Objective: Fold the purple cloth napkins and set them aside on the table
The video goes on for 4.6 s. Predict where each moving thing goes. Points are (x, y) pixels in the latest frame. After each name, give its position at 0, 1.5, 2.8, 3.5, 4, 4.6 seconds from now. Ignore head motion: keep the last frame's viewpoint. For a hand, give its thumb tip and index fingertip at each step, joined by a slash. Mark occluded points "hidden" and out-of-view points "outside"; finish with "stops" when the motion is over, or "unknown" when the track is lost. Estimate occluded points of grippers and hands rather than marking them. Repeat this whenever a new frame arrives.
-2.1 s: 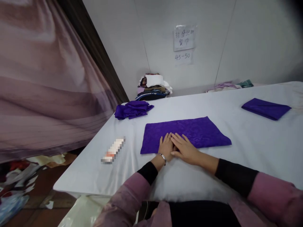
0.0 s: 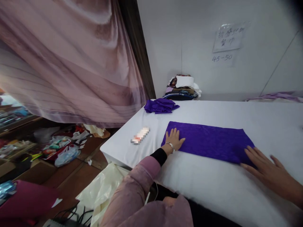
left hand: (185, 138)/(179, 131) (180, 127)/(172, 123) (181, 130)/(174, 125) (175, 143)/(169, 135) (189, 138)/(185, 130) (192, 134)/(185, 127)
right hand: (244, 168)/(242, 153) (223, 138)/(228, 132) (216, 147)/(216, 138) (231, 154)/(234, 144) (199, 142)/(200, 133) (204, 136)/(208, 129)

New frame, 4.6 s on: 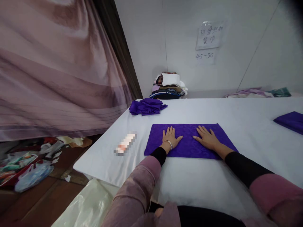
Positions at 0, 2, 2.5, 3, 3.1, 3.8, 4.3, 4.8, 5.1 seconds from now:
left hand: (183, 136)/(175, 129) (213, 145)/(204, 135) (164, 141)/(156, 135) (156, 140)/(148, 136) (159, 139)/(151, 133) (167, 134)/(161, 127) unknown
right hand: (194, 136)/(197, 129) (227, 145)/(225, 137) unknown

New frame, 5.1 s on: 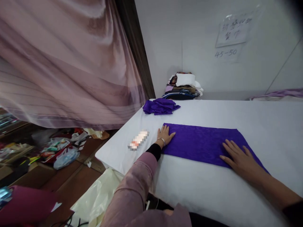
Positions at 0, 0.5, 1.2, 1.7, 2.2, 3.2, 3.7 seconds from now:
purple cloth napkin: (205, 144) (205, 144) (205, 144) (205, 144) (202, 143) (212, 131) (209, 117)
left hand: (175, 133)/(169, 127) (192, 146)/(185, 137) (195, 155)/(189, 142) (170, 152)/(165, 141) (160, 149)/(166, 145) (161, 117)/(160, 114) (164, 102)/(161, 101)
right hand: (222, 157)/(221, 144) (194, 155)/(195, 143) (223, 165)/(222, 149) (246, 171)/(242, 155) (250, 166)/(237, 156) (269, 131)/(266, 129) (265, 109)/(265, 108)

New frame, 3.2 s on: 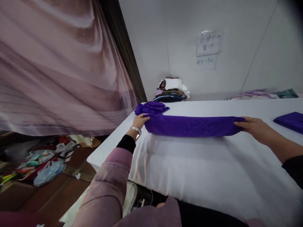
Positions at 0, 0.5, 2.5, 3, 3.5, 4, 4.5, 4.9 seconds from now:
purple cloth napkin: (193, 126) (191, 115) (210, 132) (214, 136) (214, 136) (211, 133) (198, 137) (200, 137)
left hand: (151, 118)/(150, 115) (152, 104)/(150, 103) (233, 148)/(241, 145) (203, 154)/(205, 146) (205, 156)/(206, 148) (207, 149)/(197, 132) (163, 152)/(162, 147) (170, 153)/(178, 149)
right hand: (233, 122)/(232, 120) (230, 105)/(230, 104) (243, 136)/(232, 137) (237, 140)/(240, 133) (236, 142)/(239, 134) (207, 120)/(206, 111) (230, 148)/(221, 140) (243, 145)/(233, 141)

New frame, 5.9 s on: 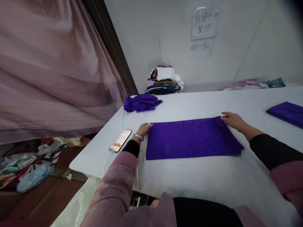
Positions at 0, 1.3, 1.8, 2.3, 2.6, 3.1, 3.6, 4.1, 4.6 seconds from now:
purple cloth napkin: (190, 138) (215, 136) (216, 137) (214, 136) stops
right hand: (221, 118)/(220, 115) (225, 133)/(225, 124) (231, 137)/(229, 126) (231, 135)/(227, 126) (199, 136)/(198, 126) (207, 126)/(210, 119) (211, 123)/(212, 117) (209, 121)/(212, 116) (202, 123)/(204, 117)

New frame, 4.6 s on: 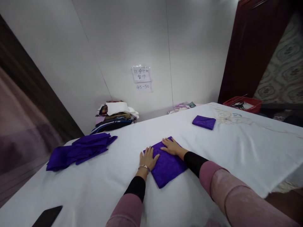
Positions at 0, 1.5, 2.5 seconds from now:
purple cloth napkin: (166, 161) (158, 181) (156, 187)
left hand: (158, 154)/(154, 148) (131, 181)/(130, 180) (130, 182)/(132, 182)
right hand: (161, 149)/(161, 142) (166, 169)/(164, 158) (145, 197)/(141, 182)

